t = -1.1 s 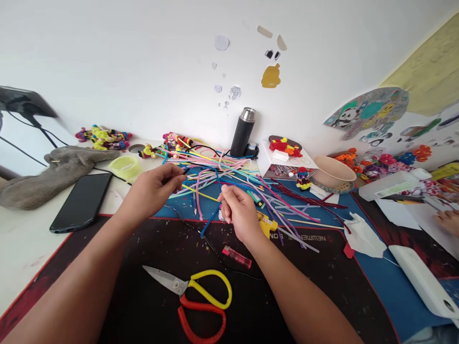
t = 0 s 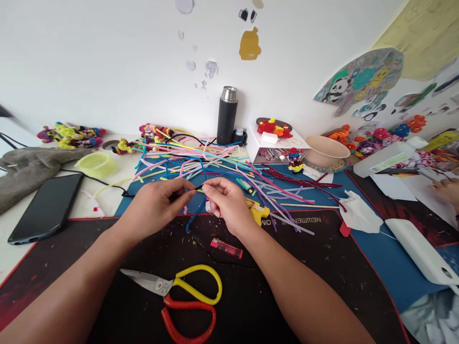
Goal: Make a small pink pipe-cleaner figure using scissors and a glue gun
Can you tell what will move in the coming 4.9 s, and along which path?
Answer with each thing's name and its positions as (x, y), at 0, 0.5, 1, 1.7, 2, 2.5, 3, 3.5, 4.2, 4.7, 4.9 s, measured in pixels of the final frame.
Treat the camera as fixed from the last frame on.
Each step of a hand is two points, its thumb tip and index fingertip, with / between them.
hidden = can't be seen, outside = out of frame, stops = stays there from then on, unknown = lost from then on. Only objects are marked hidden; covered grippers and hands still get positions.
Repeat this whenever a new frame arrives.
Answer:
right hand: (200, 185)/(204, 188) (202, 185)/(206, 191) (201, 197)/(202, 200) (198, 186)/(203, 190) (199, 187)/(204, 190) (200, 192)/(206, 194) (197, 187)/(204, 191) (199, 188)/(204, 191) (198, 190)/(203, 192) (199, 192)/(204, 193) (200, 194)/(204, 196)

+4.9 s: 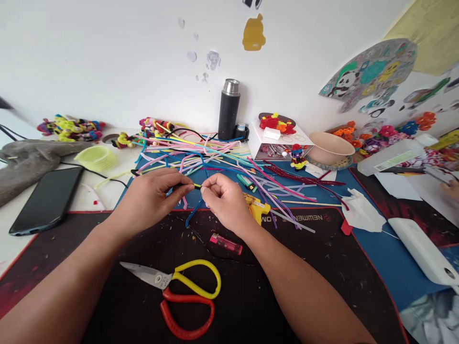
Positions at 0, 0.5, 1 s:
black pipe cleaner: (171, 187) (175, 171) (181, 159)
left hand: (194, 186)/(193, 192) (190, 181)/(190, 178) (196, 182)/(192, 184)

